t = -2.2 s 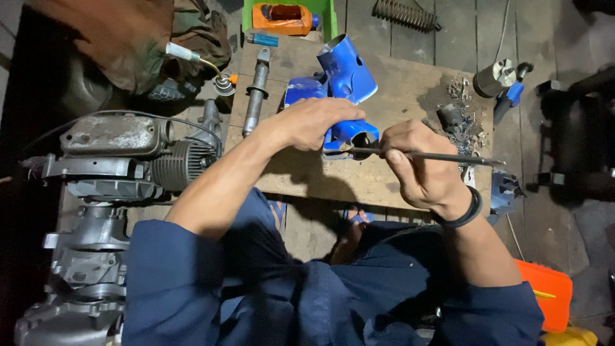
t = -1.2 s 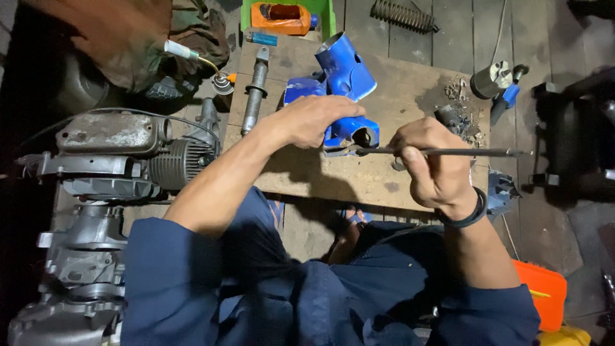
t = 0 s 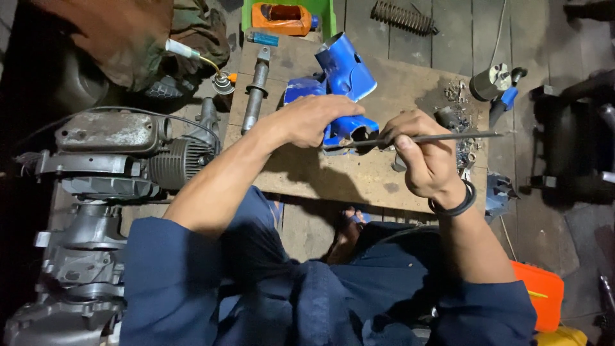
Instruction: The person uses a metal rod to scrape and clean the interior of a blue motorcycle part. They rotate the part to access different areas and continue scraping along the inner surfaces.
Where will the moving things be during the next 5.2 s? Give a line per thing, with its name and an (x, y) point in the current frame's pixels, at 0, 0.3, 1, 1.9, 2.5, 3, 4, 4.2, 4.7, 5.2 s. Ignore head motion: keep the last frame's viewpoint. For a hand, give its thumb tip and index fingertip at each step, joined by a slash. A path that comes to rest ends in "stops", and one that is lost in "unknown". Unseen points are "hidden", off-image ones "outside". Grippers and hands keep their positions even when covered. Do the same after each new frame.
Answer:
long metal rod: (423, 138) (441, 134) (452, 125) (438, 128) (442, 129) (444, 132) (441, 157) (435, 144) (439, 139) (440, 139)
left hand: (316, 127)/(362, 112) (319, 126)/(360, 110) (320, 126)/(360, 111) (319, 130)/(360, 119) stops
right hand: (401, 134)/(387, 140) (410, 130)/(396, 135) (428, 119)/(412, 127) (419, 120)/(406, 124) (414, 124)/(404, 132) (417, 126)/(404, 132) (406, 148)/(395, 150) (404, 139)/(393, 146) (407, 136)/(396, 142) (410, 133)/(400, 140)

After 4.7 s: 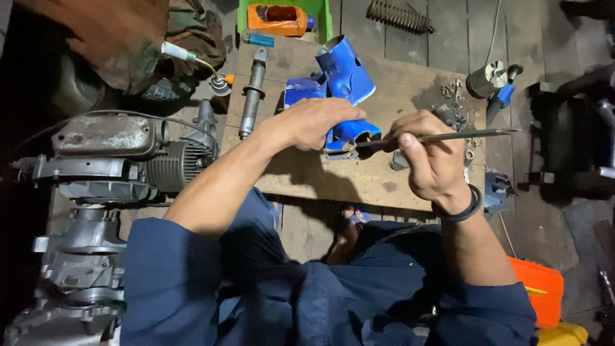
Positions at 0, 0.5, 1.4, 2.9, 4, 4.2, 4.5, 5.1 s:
blue motorcycle part: (334, 96) (334, 96) (335, 95) (352, 95) (348, 124) stops
long metal rod: (436, 137) (437, 137) (439, 133) (517, 131) (458, 169) (454, 176) (452, 185) (433, 185)
left hand: (315, 130)/(359, 119) (315, 129)/(358, 119) (316, 128)/(361, 115) (356, 128)/(363, 109) (342, 167)/(354, 103) (344, 164)/(355, 104) (335, 171)/(350, 106) (336, 169)/(354, 114)
right hand: (404, 134)/(393, 140) (408, 132)/(398, 139) (407, 131)/(394, 138) (512, 119)/(505, 112) (411, 152)/(415, 150) (409, 160)/(407, 169) (405, 165)/(405, 171) (388, 163)/(389, 154)

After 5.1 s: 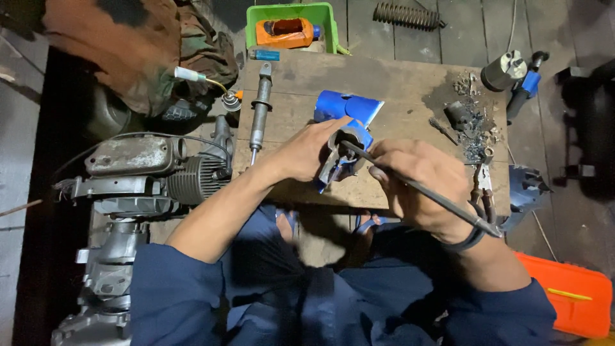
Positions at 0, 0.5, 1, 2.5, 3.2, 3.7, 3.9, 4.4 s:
long metal rod: (421, 189) (436, 206) (443, 203) (424, 199) (452, 209) (448, 210) (418, 200) (425, 211)
left hand: (338, 176)/(352, 120) (344, 177)/(353, 114) (347, 173)/(355, 111) (345, 171)/(354, 113) (332, 170)/(356, 123) (341, 177)/(354, 125) (341, 176)/(353, 123) (351, 179)/(362, 122)
right hand: (373, 170)/(374, 160) (379, 175)/(384, 171) (387, 171)/(391, 172) (380, 170)/(376, 167) (390, 181)/(394, 180) (389, 182)/(395, 181) (374, 180)/(375, 176) (383, 194)/(382, 175)

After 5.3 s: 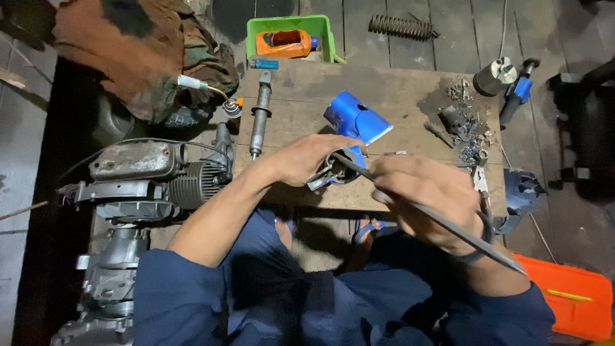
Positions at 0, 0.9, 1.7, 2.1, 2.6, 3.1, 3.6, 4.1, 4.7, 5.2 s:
long metal rod: (429, 212) (454, 200) (424, 196) (399, 195) (436, 181) (431, 194) (424, 205) (436, 184) (426, 174) (422, 170)
left hand: (338, 179)/(361, 143) (336, 172)/(361, 142) (339, 176)/(363, 150) (341, 173)/(361, 149) (339, 168)/(363, 152) (337, 161)/(363, 153) (345, 180)/(363, 158) (355, 164)/(351, 129) (377, 158)/(356, 112) (378, 159)/(357, 112)
right hand: (378, 200)/(371, 186) (402, 180)/(398, 177) (365, 186)/(360, 172) (358, 186)/(351, 177) (380, 175)/(374, 167) (368, 184)/(364, 171) (370, 199)/(361, 181) (386, 164)/(389, 155) (375, 155)/(386, 145) (375, 146)/(378, 137)

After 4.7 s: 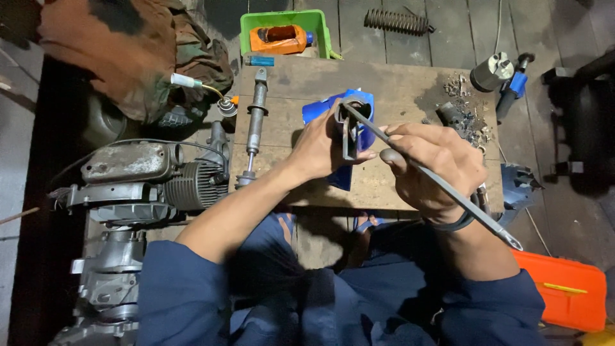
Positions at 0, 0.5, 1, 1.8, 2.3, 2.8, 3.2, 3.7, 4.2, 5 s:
blue motorcycle part: (349, 130) (347, 129) (353, 132) (358, 136) stops
long metal rod: (432, 176) (429, 172) (456, 177) (452, 189) (458, 194) (465, 192) (460, 196) (481, 209) (442, 185) (447, 207)
left hand: (379, 158)/(356, 110) (380, 159)/(357, 111) (380, 164)/(362, 115) (385, 170)/(365, 116) (358, 162)/(360, 102) (359, 161)/(360, 103) (365, 161)/(359, 105) (337, 162)/(368, 119) (333, 163)/(366, 117) (376, 179)/(362, 120)
right hand: (380, 156)/(391, 146) (381, 148)/(383, 138) (399, 155)/(404, 142) (395, 155)/(399, 149) (399, 165)/(400, 158) (405, 158)/(413, 157) (402, 169)/(405, 157) (421, 181)/(419, 171) (398, 162)/(403, 160) (393, 180)/(396, 167)

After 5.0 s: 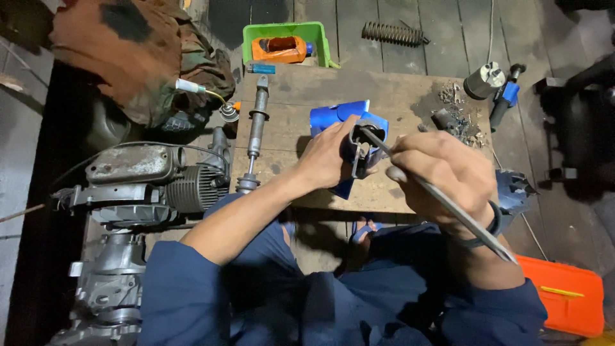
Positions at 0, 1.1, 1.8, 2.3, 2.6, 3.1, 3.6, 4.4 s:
long metal rod: (438, 195) (451, 190) (413, 193) (434, 182) (440, 186) (427, 185) (418, 188) (433, 170)
left hand: (372, 178)/(360, 122) (387, 174)/(366, 127) (383, 166)/(356, 121) (385, 163)/(361, 119) (385, 163)/(357, 118) (386, 164)/(356, 120) (380, 163)/(359, 121) (353, 167)/(364, 137)
right hand: (387, 171)/(391, 159) (403, 165)/(413, 156) (380, 180)/(387, 165) (389, 165)/(395, 158) (397, 168)/(403, 158) (386, 168)/(390, 158) (380, 169)/(382, 158) (389, 156)/(388, 147)

